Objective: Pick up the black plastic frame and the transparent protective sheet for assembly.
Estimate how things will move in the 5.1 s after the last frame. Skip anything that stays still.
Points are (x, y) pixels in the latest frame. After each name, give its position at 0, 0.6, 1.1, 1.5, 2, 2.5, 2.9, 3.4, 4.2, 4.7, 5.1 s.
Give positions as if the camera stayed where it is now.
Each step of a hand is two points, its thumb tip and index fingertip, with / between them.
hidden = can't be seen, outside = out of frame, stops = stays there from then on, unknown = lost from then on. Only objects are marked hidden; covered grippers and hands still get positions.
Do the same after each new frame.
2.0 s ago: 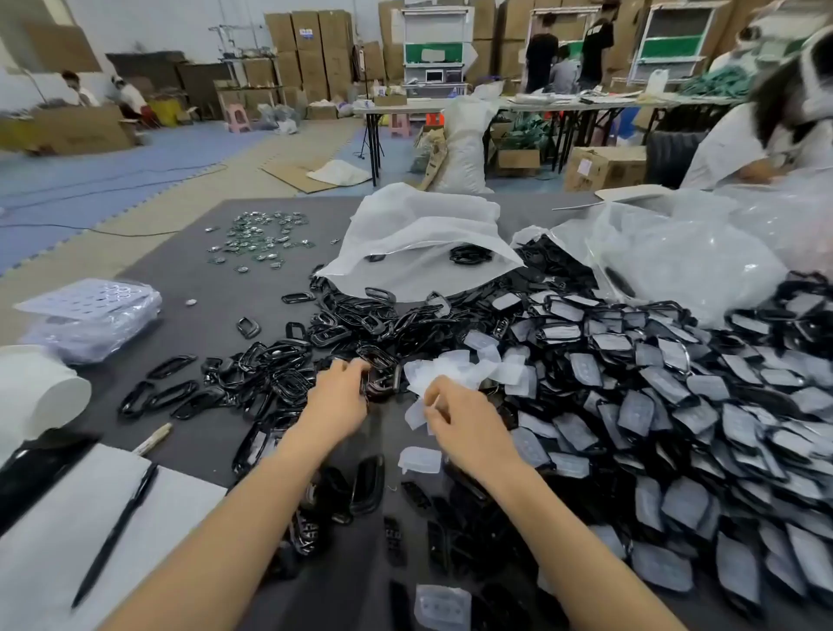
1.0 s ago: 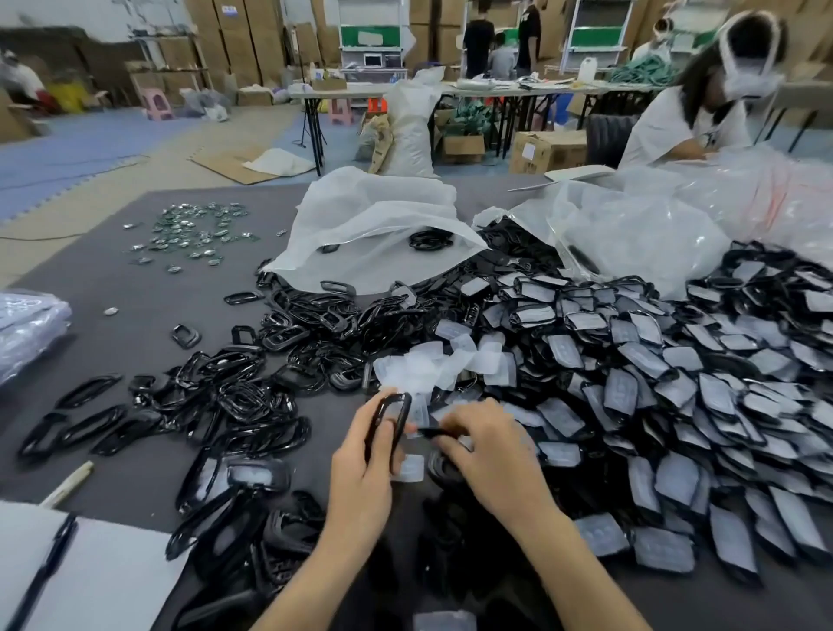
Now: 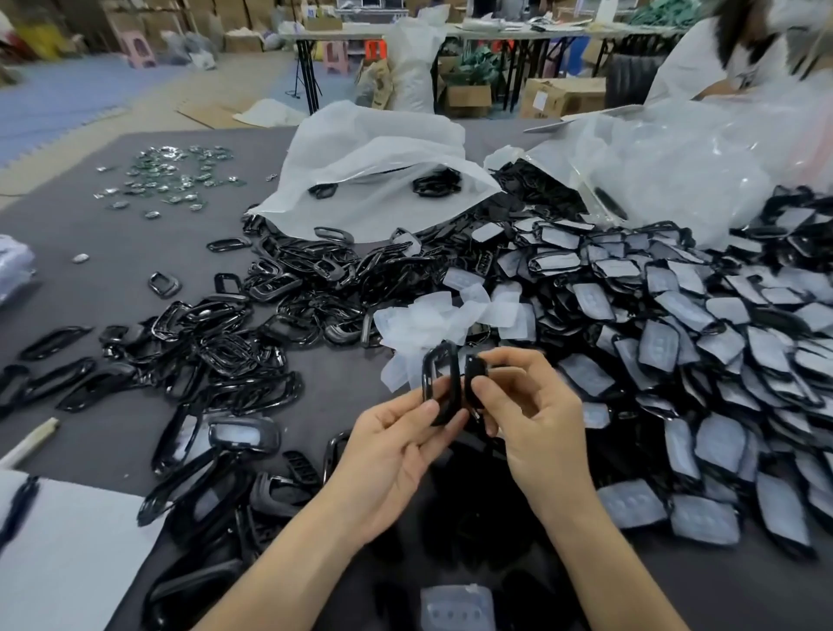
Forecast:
glossy black plastic frame: (441, 383) (448, 405) (427, 406) (431, 407) (432, 402) (424, 401) (434, 400) (434, 383) (450, 407) (441, 419) (442, 415)
black button insert: (475, 381) (517, 355) (539, 375) (539, 379) (536, 378) (533, 376) (515, 371) (451, 395) (452, 408) (443, 419) (443, 415)
left hand: (437, 403)/(461, 381) (417, 395)/(443, 386) (424, 400)/(434, 387) (426, 400)/(415, 355) (423, 393)/(421, 356) (415, 392)/(423, 364) (409, 385)/(421, 383) (417, 390)/(420, 392) (441, 409)/(446, 389) (447, 420)/(457, 406) (439, 417)/(457, 405)
right hand: (471, 379)/(479, 364) (521, 367)/(531, 364) (529, 377)/(547, 375) (530, 370)/(555, 377) (531, 382)/(558, 379) (535, 386)/(542, 366) (524, 371)/(517, 361) (464, 394)/(473, 388) (462, 403)/(488, 389) (453, 413)/(466, 406) (463, 405)/(458, 394)

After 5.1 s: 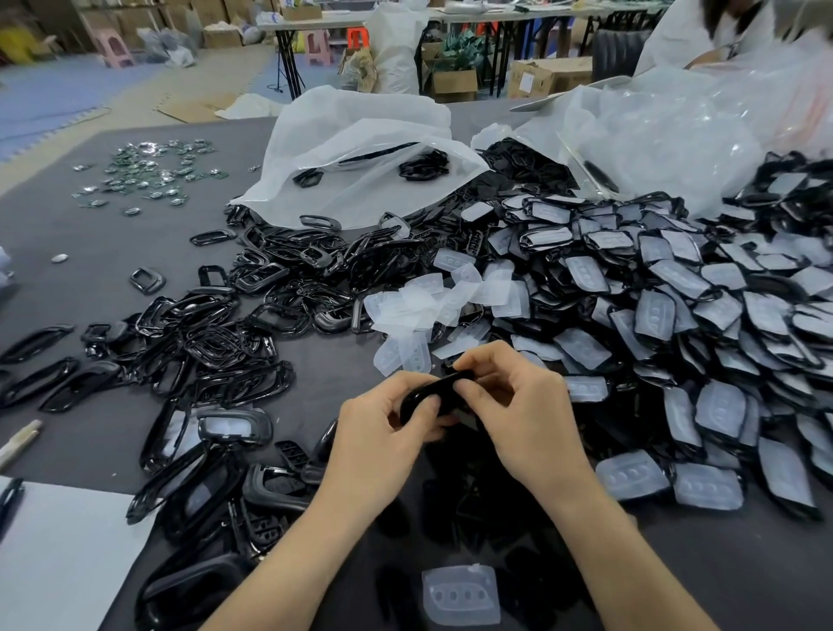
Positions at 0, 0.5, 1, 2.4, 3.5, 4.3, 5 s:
glossy black plastic frame: (436, 396) (394, 387) (399, 392) (446, 412) (415, 381) (426, 377) (434, 377)
black button insert: (437, 396) (394, 387) (399, 392) hidden (415, 381) (426, 377) (435, 377)
translucent protective sheet: hidden hidden hidden hidden (500, 362) (509, 332) (504, 359)
left hand: (433, 398)/(451, 383) (389, 370)/(386, 364) (395, 372)/(394, 364) (444, 398)/(451, 388) (415, 374)/(410, 333) (425, 380)/(437, 371) (436, 388)/(426, 405)
right hand: (458, 384)/(451, 373) (492, 364)/(479, 355) (456, 364)/(447, 369) (477, 345)/(470, 346) (508, 341)/(513, 346) (501, 340)/(514, 342) (513, 338)/(505, 336)

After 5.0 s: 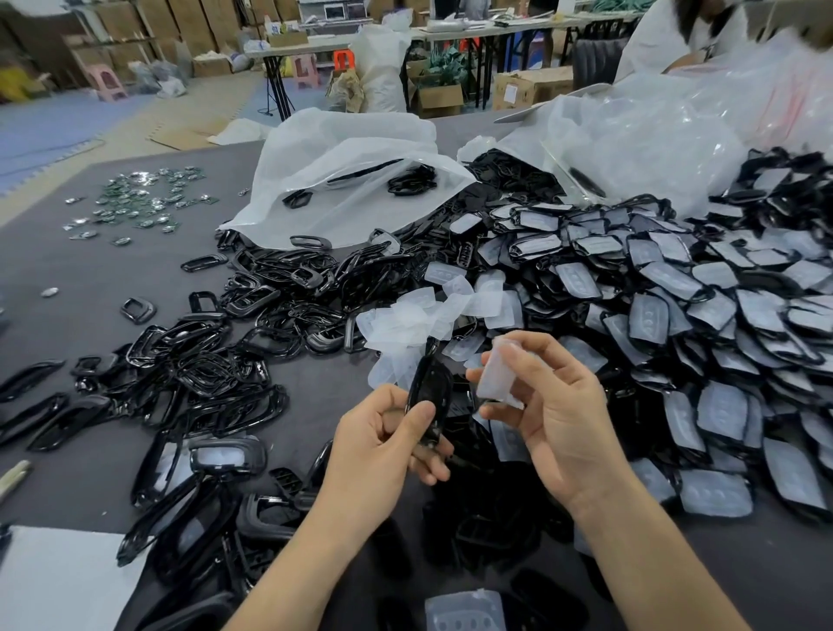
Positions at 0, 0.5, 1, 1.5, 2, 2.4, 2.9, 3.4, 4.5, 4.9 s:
glossy black plastic frame: (428, 394) (433, 410) (444, 415) (453, 417) (447, 413) (432, 403) (429, 400) (427, 402) (450, 411) (451, 410)
translucent protective sheet: (497, 373) (445, 410) (449, 413) (460, 416) (450, 411) (434, 402) (432, 401) (428, 402) (452, 415) (452, 412)
left hand: (431, 405)/(422, 423) (442, 406)/(410, 435) (454, 414)/(424, 435) (457, 421)/(438, 434) (458, 422)/(437, 432) (435, 411)/(419, 434) (442, 406)/(417, 428) (429, 411)/(418, 433) (449, 418)/(441, 427) (454, 419)/(450, 428)
right hand: (504, 351)/(496, 349) (442, 391)/(451, 389) (442, 392)/(457, 390) (457, 397)/(452, 373) (448, 387)/(450, 384) (437, 387)/(433, 360) (434, 385)/(434, 361) (438, 382)/(437, 369) (441, 392)/(451, 372) (444, 383)/(444, 371)

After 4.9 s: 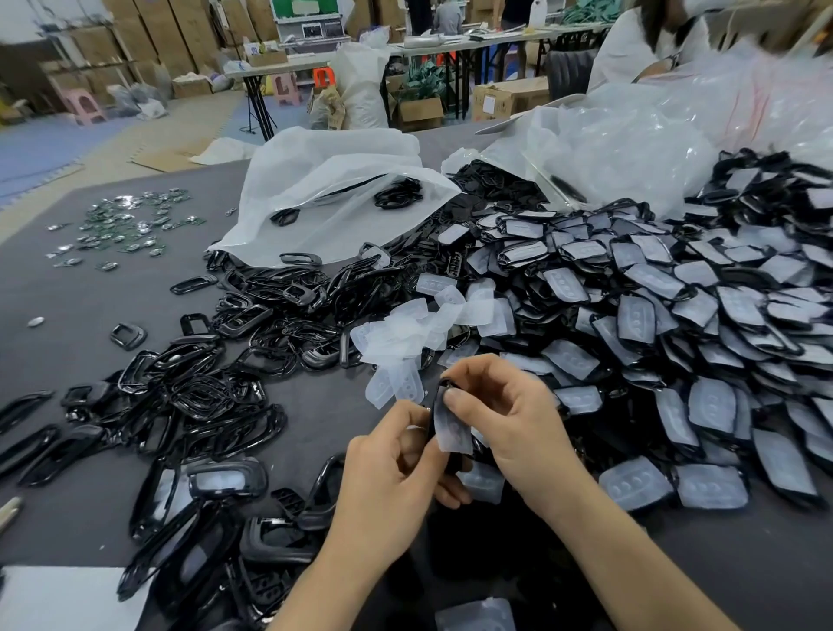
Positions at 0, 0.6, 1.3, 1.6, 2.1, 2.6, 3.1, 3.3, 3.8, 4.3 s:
glossy black plastic frame: (450, 420) (449, 427) (450, 425) (451, 425) (442, 414) (444, 424) (460, 420) (422, 407) (432, 415) (444, 413)
black button insert: hidden hidden hidden hidden hidden hidden hidden (424, 407) (432, 415) (444, 413)
left hand: (454, 429)/(451, 438) (437, 424)/(448, 432) (434, 422)/(451, 432) (428, 423)/(454, 430) (456, 439)/(456, 420) (458, 436)/(463, 397) (464, 432)/(475, 407) (402, 402)/(430, 390) (405, 402)/(434, 397) (414, 414)/(431, 385)
right hand: (442, 394)/(442, 382) (444, 395)/(440, 393) (439, 385)/(445, 405) (440, 386)/(444, 405) (443, 384)/(428, 375) (445, 389)/(433, 384) (459, 373)/(447, 391) (442, 391)/(430, 394) (447, 411)/(446, 415) (458, 392)/(448, 402)

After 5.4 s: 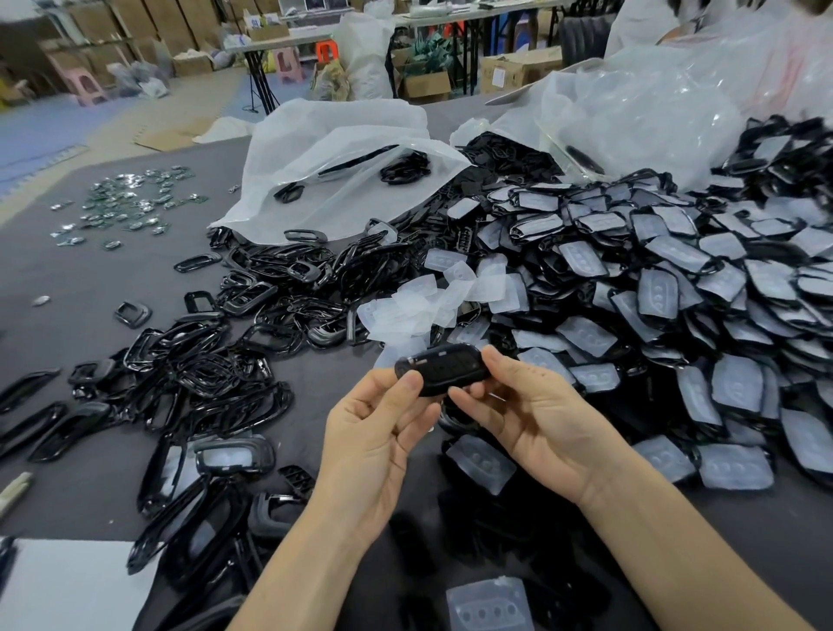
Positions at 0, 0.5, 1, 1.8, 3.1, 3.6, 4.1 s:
glossy black plastic frame: (442, 368) (440, 368) (444, 366) (436, 364) (443, 391) (429, 400) (422, 398)
translucent protective sheet: hidden hidden hidden hidden (447, 391) (429, 399) (421, 398)
left hand: (416, 377)/(419, 380) (412, 377)/(398, 391) (417, 380)/(407, 395) (416, 377)/(420, 387) (438, 391)/(446, 369) (438, 390)/(443, 379) (434, 386)/(431, 380)
right hand: (484, 351)/(461, 365) (482, 351)/(452, 366) (485, 342)/(442, 356) (472, 369)/(455, 358) (467, 379)/(474, 373) (453, 383)/(461, 362) (443, 387)/(445, 383)

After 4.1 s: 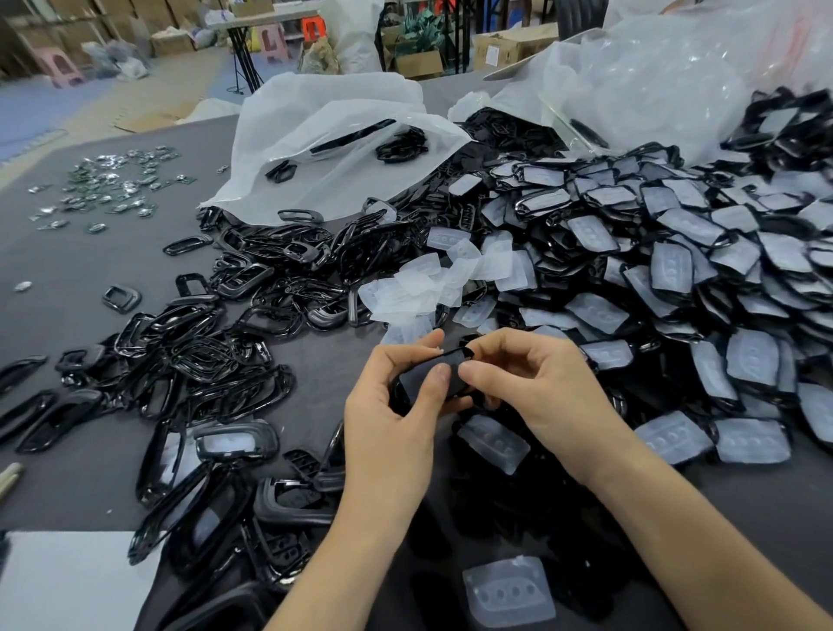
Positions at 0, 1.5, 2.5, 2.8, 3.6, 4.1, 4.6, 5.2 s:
glossy black plastic frame: (432, 380) (780, 256) hidden hidden hidden hidden hidden hidden
translucent protective sheet: hidden hidden (414, 425) (408, 402) hidden hidden hidden hidden
glossy black plastic frame: hidden hidden (477, 400) (477, 400) (465, 399) (469, 327) (455, 314) (458, 314)
black button insert: hidden hidden (502, 343) (514, 324) (512, 319) (511, 297) stops
left hand: (443, 368)/(441, 362) (440, 410)/(456, 379) (431, 434)/(454, 385) (425, 414)/(429, 378) (463, 399)/(476, 362) (447, 338)/(451, 331) (430, 332)/(433, 306) (432, 334)/(441, 309)
right hand: (454, 368)/(456, 364) (763, 255)/(758, 246) (481, 351)/(476, 337) (502, 328)/(485, 311) (512, 322)/(491, 296) (518, 302)/(516, 283) (519, 299)/(532, 277) (509, 313)/(505, 299)

